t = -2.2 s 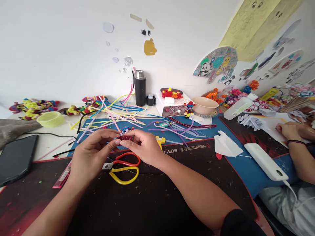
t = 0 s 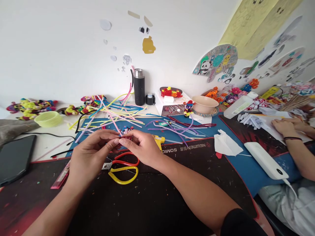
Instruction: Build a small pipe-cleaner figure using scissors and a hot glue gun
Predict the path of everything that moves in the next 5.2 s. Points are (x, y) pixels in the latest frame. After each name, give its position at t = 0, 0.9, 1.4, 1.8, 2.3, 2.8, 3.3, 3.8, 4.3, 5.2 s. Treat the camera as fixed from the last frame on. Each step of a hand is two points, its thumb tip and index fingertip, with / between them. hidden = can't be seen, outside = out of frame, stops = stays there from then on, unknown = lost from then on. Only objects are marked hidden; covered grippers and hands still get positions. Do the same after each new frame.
right hand: (118, 141)/(121, 140) (120, 139)/(122, 138) (120, 138)/(122, 140) (120, 138)/(122, 140) (119, 138)/(121, 140) (120, 138)/(122, 140) (118, 139)/(122, 141) (118, 139)/(122, 140) (118, 139)/(121, 140) (120, 134)/(122, 138)

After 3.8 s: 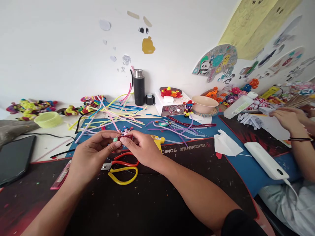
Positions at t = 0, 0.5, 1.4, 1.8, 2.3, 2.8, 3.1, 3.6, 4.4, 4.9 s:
dark red pipe-cleaner figure body with mint tip: (122, 138) (122, 138) (121, 138) (122, 138) (125, 135) (125, 137) (124, 137) (117, 133) (119, 136) (120, 137)
left hand: (125, 141)/(120, 137) (126, 141)/(120, 137) (120, 140)/(120, 138) (120, 142)/(121, 140) (117, 134)/(115, 130) (121, 137)/(118, 136) (122, 137)/(117, 136) (120, 133)/(111, 133) (123, 137)/(113, 136) (124, 137)/(114, 138)
right hand: (118, 140)/(121, 141) (118, 139)/(121, 141) (120, 134)/(122, 139) (119, 135)/(124, 140) (120, 138)/(121, 134) (119, 143)/(118, 135) (119, 143)/(117, 135) (124, 135)/(127, 134) (124, 138)/(124, 137) (125, 140)/(126, 139)

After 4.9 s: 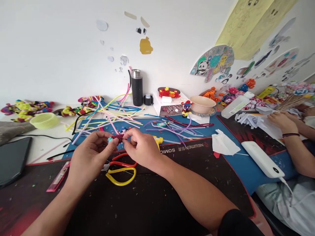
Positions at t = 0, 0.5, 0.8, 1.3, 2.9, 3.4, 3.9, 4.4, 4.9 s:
left hand: (121, 138)/(112, 139) (120, 139)/(111, 141) (119, 139)/(111, 141) (114, 133)/(105, 135) unknown

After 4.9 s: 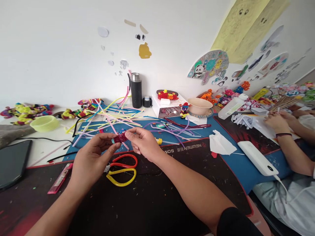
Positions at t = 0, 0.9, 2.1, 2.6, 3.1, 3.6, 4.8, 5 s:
dark red pipe-cleaner figure body with mint tip: (120, 138) (120, 139) (117, 139) (114, 138) (115, 137) (113, 139) stops
left hand: (120, 143)/(115, 138) (123, 144)/(118, 135) (122, 143)/(116, 133) (119, 141)/(109, 132) (107, 132)/(109, 130) (116, 139)/(117, 136) (121, 142)/(119, 141) (119, 141)/(117, 138)
right hand: (124, 132)/(126, 135) (118, 137)/(124, 138) (124, 130)/(125, 138) (119, 136)/(121, 143) (118, 138)/(121, 142) (116, 142)/(120, 144) (115, 143)/(120, 144) (115, 141)/(119, 141)

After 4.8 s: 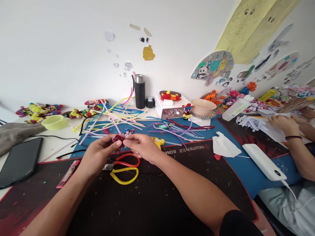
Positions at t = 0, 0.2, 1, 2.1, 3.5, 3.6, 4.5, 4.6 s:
left hand: (124, 141)/(123, 141) (122, 140)/(121, 137) (126, 142)/(124, 139) (126, 140)/(124, 140) (119, 136)/(123, 136) (120, 137)/(123, 138) (123, 139)/(121, 135) (123, 139)/(122, 136)

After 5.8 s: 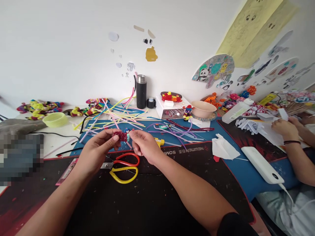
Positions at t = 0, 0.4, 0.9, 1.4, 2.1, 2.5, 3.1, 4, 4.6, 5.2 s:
dark red pipe-cleaner figure body with mint tip: (120, 136) (120, 138) (124, 150) (124, 146) (121, 137) (117, 137) (121, 138) (122, 136) (114, 136) (120, 139)
long dark red pipe cleaner: (188, 129) (188, 129) (188, 129) (188, 129) (188, 129) (188, 129) (186, 127) (185, 119) (149, 133) (132, 171)
left hand: (120, 136)/(120, 133) (119, 135)/(121, 130) (124, 141)/(130, 134) (120, 139)/(129, 133) (123, 141)/(120, 139) (120, 140)/(116, 138) (126, 144)/(120, 138) (127, 144)/(120, 138) (116, 137)/(121, 136) (121, 143)/(125, 137)
right hand: (128, 130)/(129, 139) (125, 135)/(126, 139) (121, 138)/(120, 141) (124, 136)/(128, 139) (124, 135)/(129, 139) (149, 127)/(152, 130) (177, 122)/(176, 123) (174, 109)/(173, 110) (141, 116)/(147, 119) (123, 143)/(130, 145)

